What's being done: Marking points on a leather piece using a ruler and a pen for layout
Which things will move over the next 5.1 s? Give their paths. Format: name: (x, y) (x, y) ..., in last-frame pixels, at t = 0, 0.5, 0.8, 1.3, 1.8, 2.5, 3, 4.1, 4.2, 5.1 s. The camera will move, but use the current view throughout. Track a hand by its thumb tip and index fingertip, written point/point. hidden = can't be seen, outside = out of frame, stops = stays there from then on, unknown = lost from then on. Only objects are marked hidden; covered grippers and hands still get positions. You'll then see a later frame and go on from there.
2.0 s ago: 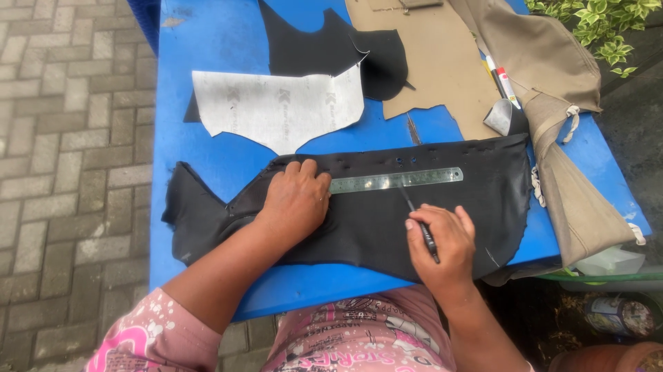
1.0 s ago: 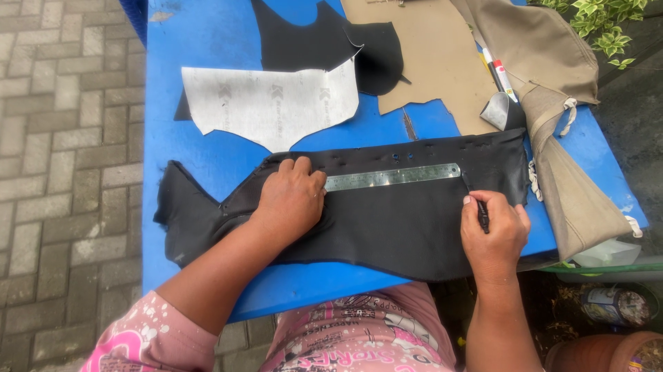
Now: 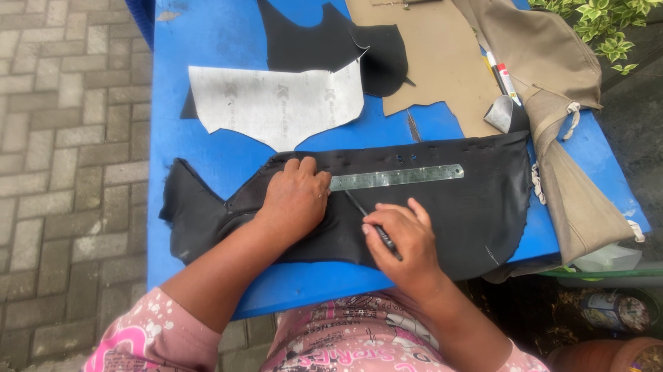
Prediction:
black pen: (373, 225) (432, 214) (378, 201) (455, 189) (480, 196) (477, 214) (360, 235) (455, 188) (434, 199) (406, 213)
left hand: (324, 193)/(320, 181) (324, 193)/(321, 180) (323, 192)/(323, 178) (323, 194)/(321, 180) (324, 193)/(323, 180) (323, 193)/(321, 180) (323, 193)/(320, 180) (311, 192)/(304, 179) (311, 191)/(305, 180) (311, 190)/(310, 178)
right hand: (365, 228)/(367, 224) (421, 210)/(423, 208) (369, 201)/(369, 196) (449, 184)/(450, 183) (478, 187)/(477, 185) (473, 207)/(475, 210) (352, 232)/(352, 229) (447, 181)/(444, 180) (427, 191)/(423, 189) (400, 216)/(399, 209)

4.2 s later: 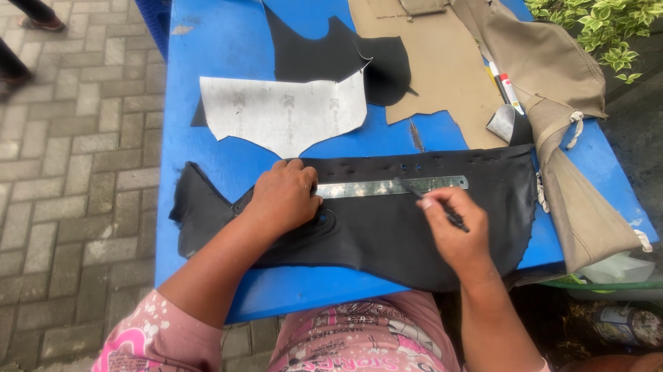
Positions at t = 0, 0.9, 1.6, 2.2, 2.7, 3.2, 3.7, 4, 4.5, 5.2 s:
black pen: (435, 207) (408, 220) (500, 201) (447, 185) (368, 172) (482, 155) (463, 156) (391, 186) (501, 168) (369, 178)
left hand: (314, 198)/(309, 187) (315, 197)/(314, 185) (313, 192)/(316, 186) (322, 184)/(319, 168) (338, 210)/(334, 196) (342, 206)/(337, 195) (342, 206)/(335, 195) (342, 207)/(338, 189) (340, 208)/(335, 190) (328, 197)/(325, 181)
right hand: (428, 198)/(424, 197) (402, 223)/(400, 216) (497, 198)/(497, 194) (437, 187)/(442, 175) (356, 169)/(356, 174) (470, 149)/(466, 157) (446, 148)/(442, 153) (379, 187)/(376, 188) (487, 169)/(489, 154) (370, 183)/(373, 178)

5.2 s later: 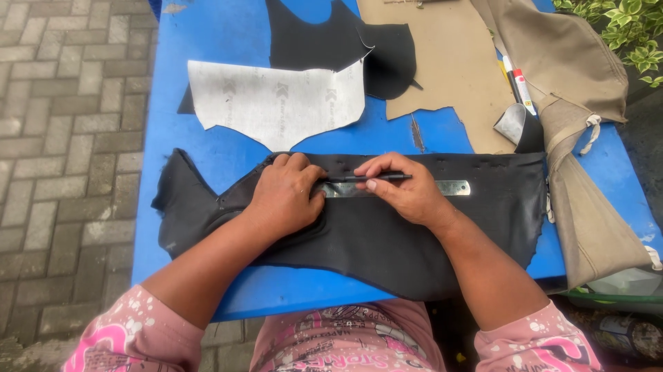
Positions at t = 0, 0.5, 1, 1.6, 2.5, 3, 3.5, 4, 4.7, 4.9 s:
black pen: (365, 178) (372, 179) (483, 157) (448, 154) (421, 187) (504, 174) (370, 182) (424, 172) (505, 165) (509, 154)
right hand: (365, 182)/(369, 178) (367, 177)/(369, 179) (480, 150)/(471, 146) (439, 145)/(439, 141) (412, 185)/(405, 182) (493, 169)/(486, 166) (367, 189)/(371, 184) (417, 168)/(415, 161) (506, 153)/(500, 150) (489, 147)/(484, 142)

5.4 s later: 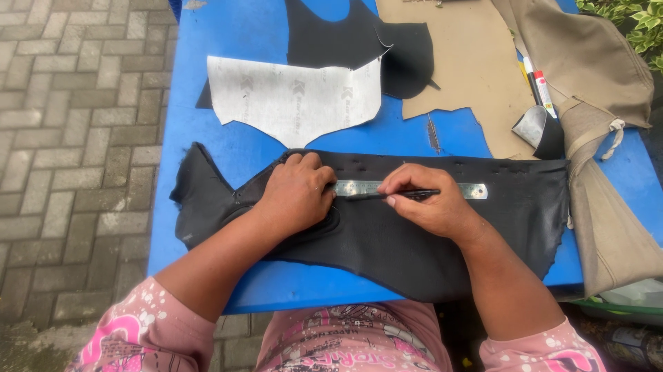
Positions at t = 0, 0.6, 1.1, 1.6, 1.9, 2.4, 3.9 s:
black pen: (390, 195) (529, 177) (492, 160) (380, 190) (408, 197) (478, 204) (472, 186)
left hand: (329, 193)/(327, 182) (332, 189)/(331, 180) (328, 189)/(333, 176) (322, 189)/(322, 177) (322, 189)/(322, 177) (319, 191)/(318, 181) (346, 194)/(353, 185)
right hand: (386, 197)/(386, 193) (529, 161)/(519, 156) (475, 157)/(482, 151) (370, 193)/(376, 181) (397, 197)/(401, 191) (473, 202)/(480, 197) (469, 183)/(477, 179)

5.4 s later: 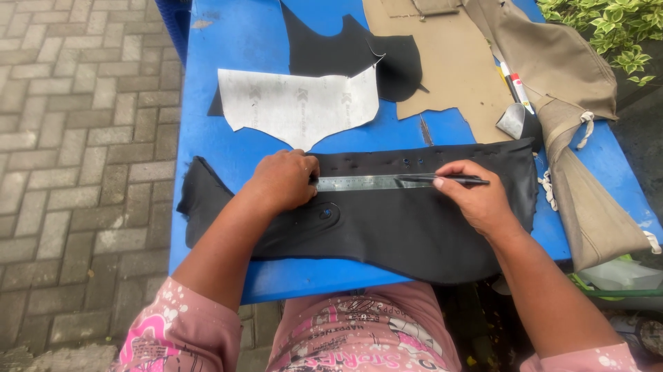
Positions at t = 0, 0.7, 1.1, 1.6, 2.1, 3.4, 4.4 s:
black pen: (442, 180) (359, 174) (486, 176) (457, 195) (401, 204) (380, 189) (426, 197)
right hand: (435, 181)/(438, 171) (359, 173)/(362, 169) (480, 174)/(481, 169) (451, 194)/(455, 187) (394, 204)/(396, 197) (373, 189)/(374, 184) (418, 197)/(420, 191)

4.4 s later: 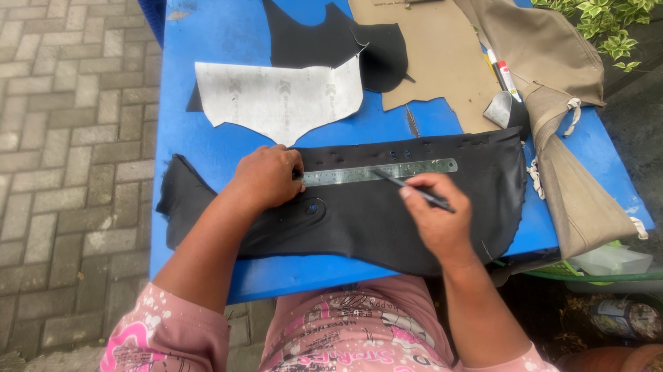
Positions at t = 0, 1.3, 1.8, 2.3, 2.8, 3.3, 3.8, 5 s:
black pen: (413, 190) (473, 190) (361, 204) (485, 190) (447, 180) (354, 174) (478, 173) (334, 210)
right hand: (405, 190)/(407, 184) (463, 187)/(470, 182) (354, 207)/(354, 200) (481, 188)/(483, 184) (439, 179)/(445, 172) (350, 177)/(350, 170) (473, 168)/(473, 166) (331, 212)/(328, 203)

